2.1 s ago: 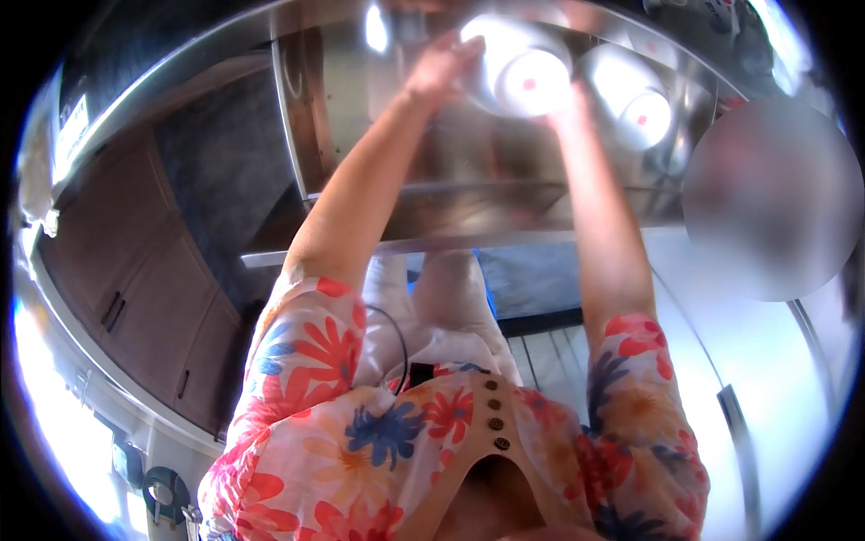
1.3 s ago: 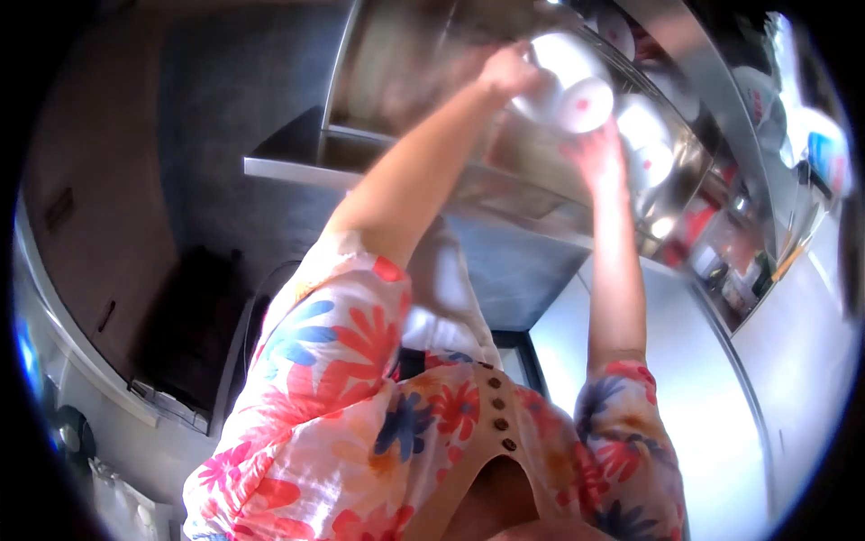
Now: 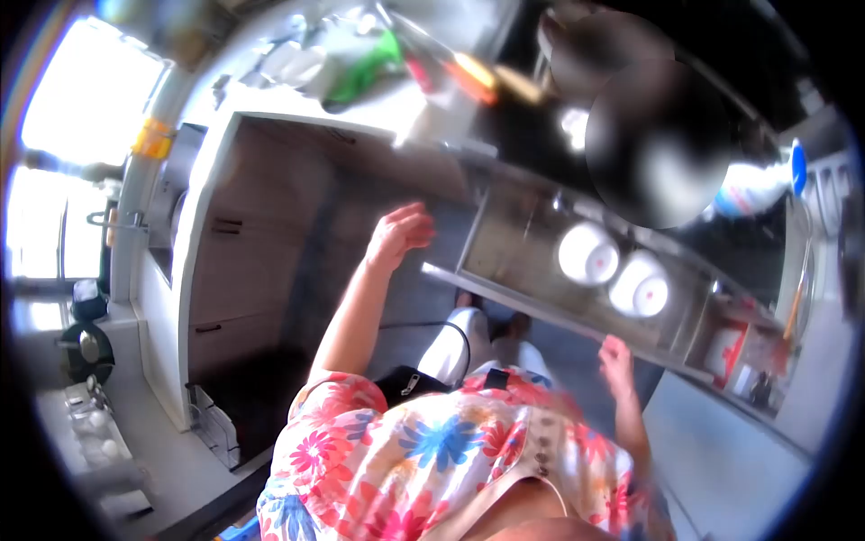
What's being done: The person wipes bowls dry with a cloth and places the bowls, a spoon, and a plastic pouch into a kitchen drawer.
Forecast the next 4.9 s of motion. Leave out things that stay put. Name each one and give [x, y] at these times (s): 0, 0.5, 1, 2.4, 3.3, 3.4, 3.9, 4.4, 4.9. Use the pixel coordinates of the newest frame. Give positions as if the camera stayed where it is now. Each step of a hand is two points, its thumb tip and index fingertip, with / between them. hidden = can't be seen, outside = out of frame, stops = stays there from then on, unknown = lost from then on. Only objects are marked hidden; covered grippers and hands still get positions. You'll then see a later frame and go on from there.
clear plastic pouch with white and blue booklet: hidden [279, 32] [279, 32] [311, 28] [279, 20] [278, 21] [253, 24] [377, 78] [407, 116]
large white serving spoon: hidden hidden hidden [285, 18] [290, 31] [288, 29] [278, 40] stops
left hand: [418, 214]/[423, 206] [360, 140]/[366, 134] [275, 111]/[281, 107] [293, 35]/[291, 37] [253, 14]/[255, 10] [252, 15]/[255, 10] [217, 42]/[221, 28] [292, 159]/[299, 128] [322, 117]/[345, 102]
right hand: [602, 350]/[607, 337] [595, 370]/[594, 367] [527, 316]/[530, 312] [315, 44]/[322, 47] [343, 46]/[352, 42] [344, 42]/[350, 37] [397, 102]/[405, 109] [346, 91]/[360, 79] [392, 82]/[411, 75]

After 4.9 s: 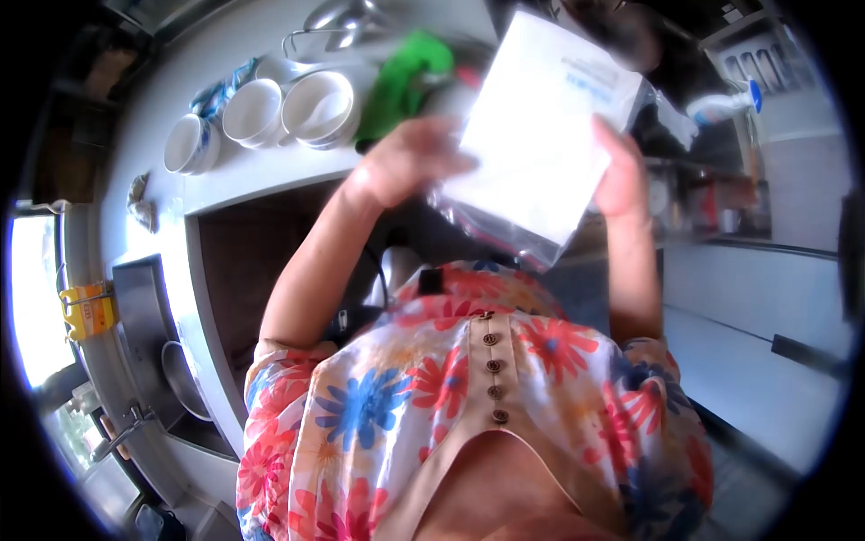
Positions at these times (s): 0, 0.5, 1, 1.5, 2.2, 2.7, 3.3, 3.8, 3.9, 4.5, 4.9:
clear plastic pouch with white and blue booklet: [541, 138] [564, 127] [574, 130] [596, 131] [578, 150] [677, 174] [642, 204] [617, 223] [606, 223] [531, 191] [502, 190]
left hand: [465, 167]/[476, 138] [453, 130]/[464, 136] [504, 131]/[509, 129] [518, 142]/[522, 142] [692, 97]/[673, 94] [729, 136]/[703, 139] [644, 158]/[643, 150] [616, 192]/[612, 171] [606, 183]/[601, 171] [481, 120]/[493, 119] [432, 122]/[442, 126]
right hand: [598, 119]/[576, 100] [628, 122]/[609, 102] [633, 145]/[612, 125] [648, 156]/[630, 132] [591, 246]/[558, 230] [724, 200]/[725, 185] [719, 226]/[711, 213] [704, 183]/[692, 177] [694, 169]/[683, 163] [600, 222]/[577, 186] [565, 209]/[550, 188]

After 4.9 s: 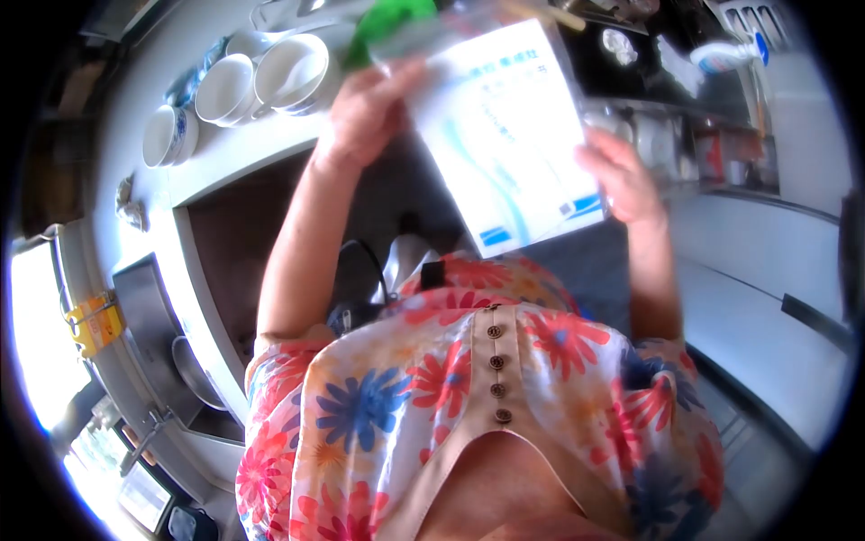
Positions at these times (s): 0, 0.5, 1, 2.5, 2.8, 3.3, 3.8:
clear plastic pouch with white and blue booklet: [503, 135] [460, 162] [423, 181] [426, 181] [426, 170] stops
left hand: [415, 64]/[428, 70] [408, 108]/[429, 45] [430, 157]/[418, 141] [438, 99]/[427, 131] [451, 93]/[438, 113] [458, 96]/[446, 114] [436, 110]/[432, 111]
right hand: [575, 152]/[556, 130] [503, 139]/[483, 127] [489, 110]/[477, 108] [501, 111]/[486, 101] [469, 103]/[457, 83] [468, 121]/[466, 125] [489, 123]/[479, 123]

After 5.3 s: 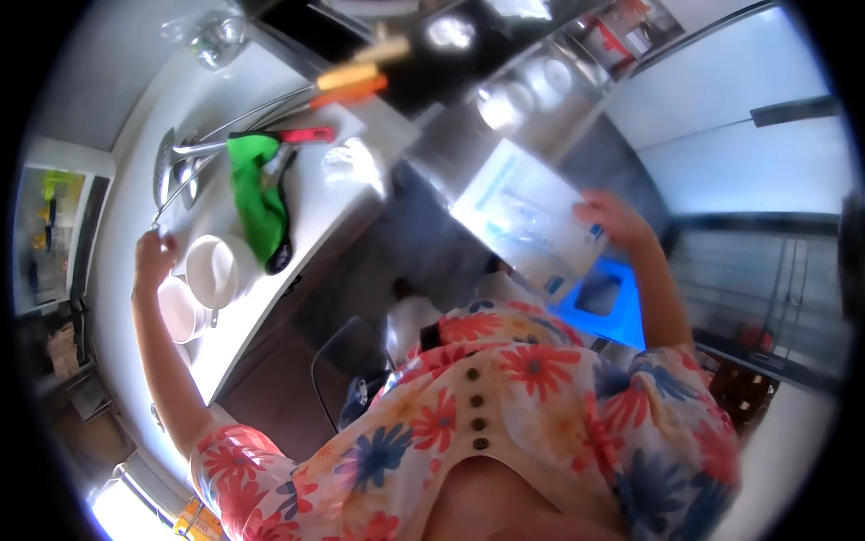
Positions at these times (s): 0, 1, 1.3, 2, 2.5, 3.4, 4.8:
clear plastic pouch with white and blue booklet: [527, 219] [617, 86] [602, 70] [581, 71] [577, 66] [563, 69] [569, 55]
large white serving spoon: [165, 250] [541, 61] [593, 60] [610, 89] [599, 93] [603, 95] [610, 86]
left hand: [171, 238]/[169, 245] [539, 66]/[544, 58] [595, 65]/[599, 61] [613, 91]/[615, 89] [602, 95]/[604, 92] [604, 96]/[605, 92] [612, 88]/[611, 80]
right hand: [574, 212]/[565, 212] [643, 79]/[635, 82] [623, 60]/[617, 63] [596, 63]/[595, 66] [589, 53]/[586, 56] [582, 63]/[578, 56] [583, 56]/[580, 61]

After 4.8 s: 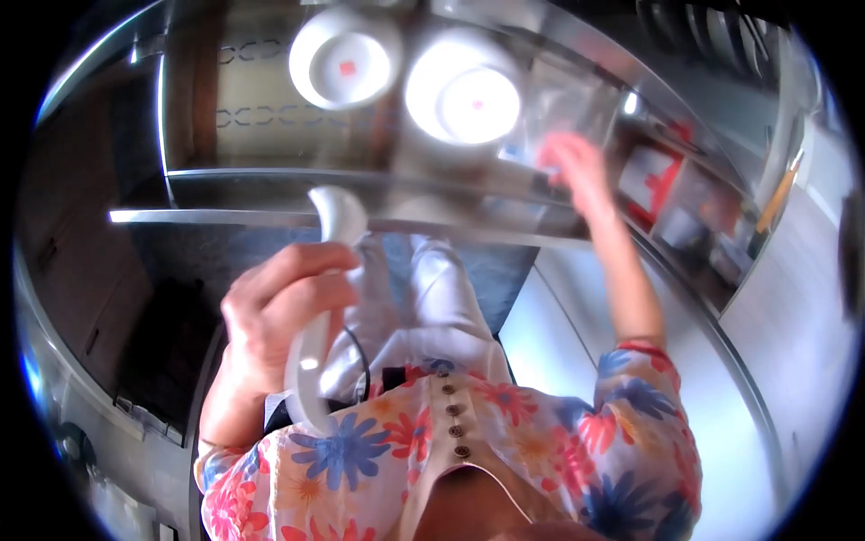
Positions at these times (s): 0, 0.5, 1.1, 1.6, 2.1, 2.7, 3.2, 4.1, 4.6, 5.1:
clear plastic pouch with white and blue booklet: [557, 115] [554, 135] stops
large white serving spoon: [324, 291] [564, 204] [586, 100] [576, 100] [579, 98] [578, 94] [575, 91] [571, 114] stops
left hand: [340, 294]/[345, 289] [542, 295]/[554, 285] [465, 305]/[487, 290] [455, 291]/[474, 278] [450, 283]/[465, 267] [445, 282]/[459, 268] [435, 278]/[452, 260] [455, 317]/[480, 297] [452, 343]/[484, 312] [437, 308]/[451, 275]
right hand: [557, 141]/[546, 139] [560, 209]/[543, 206] [574, 101]/[580, 109] [568, 107]/[569, 110] [566, 105]/[572, 110] [569, 114]/[575, 123] [569, 109]/[581, 103] [719, 229]/[725, 223] [762, 192]/[776, 187] [767, 209]/[772, 196]

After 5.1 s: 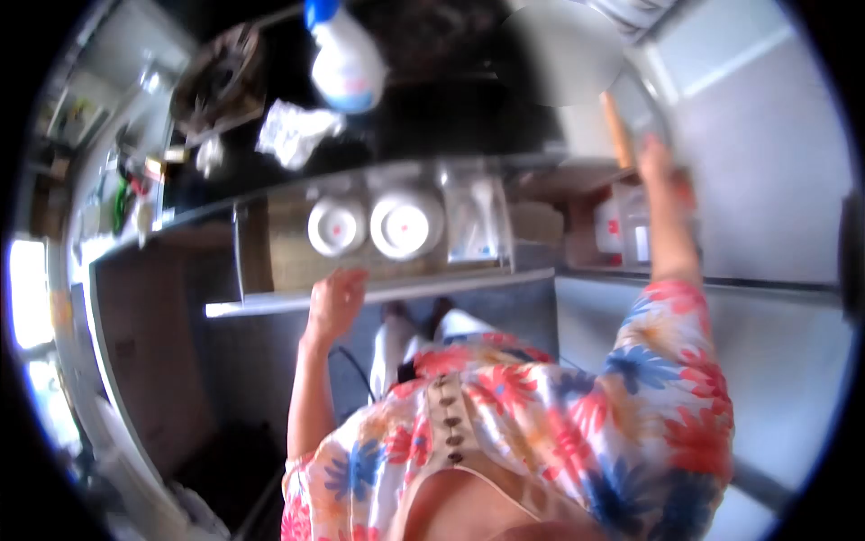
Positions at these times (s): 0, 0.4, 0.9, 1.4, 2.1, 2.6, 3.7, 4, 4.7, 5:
stack of white bowls with a small spoon: [96, 220] [96, 220] [96, 220] [96, 220] [107, 217] [114, 215] [104, 235] [159, 271] [155, 301] [170, 322]
left hand: [356, 286]/[361, 273] [346, 293]/[352, 276] [279, 286]/[286, 273] [174, 292]/[176, 284] [100, 250]/[107, 244] [124, 218]/[124, 218] [105, 251]/[111, 247] [154, 286]/[165, 261] [158, 313]/[163, 303] [173, 339]/[177, 331]
right hand: [648, 151]/[647, 139] [653, 151]/[650, 145] [650, 163]/[651, 152] [559, 259]/[558, 256] [388, 276]/[391, 272] [398, 346]/[402, 342] [323, 317]/[328, 314] [194, 254]/[187, 258] [137, 214]/[136, 206] [148, 194]/[147, 190]

